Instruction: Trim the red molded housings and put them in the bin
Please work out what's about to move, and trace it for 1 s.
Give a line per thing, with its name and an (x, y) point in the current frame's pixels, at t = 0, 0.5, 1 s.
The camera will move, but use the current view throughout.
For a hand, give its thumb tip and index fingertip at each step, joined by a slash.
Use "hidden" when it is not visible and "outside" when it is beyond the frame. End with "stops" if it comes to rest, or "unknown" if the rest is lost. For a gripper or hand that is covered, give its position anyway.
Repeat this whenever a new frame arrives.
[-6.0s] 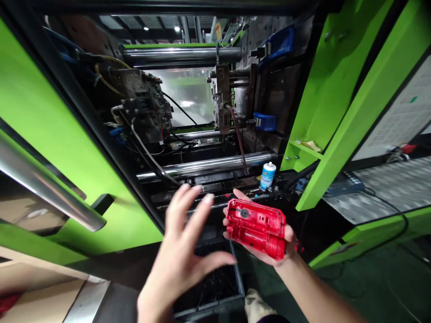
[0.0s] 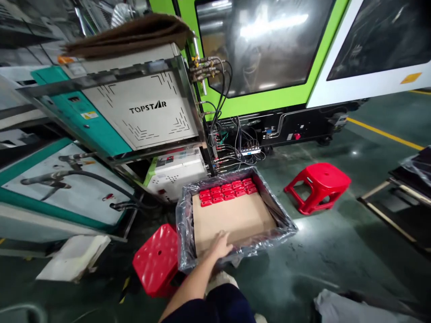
red molded housing: hidden (203, 198) (215, 205)
left hand: (232, 246)/(230, 236) (212, 209)/(209, 199) (213, 238)/(214, 227)

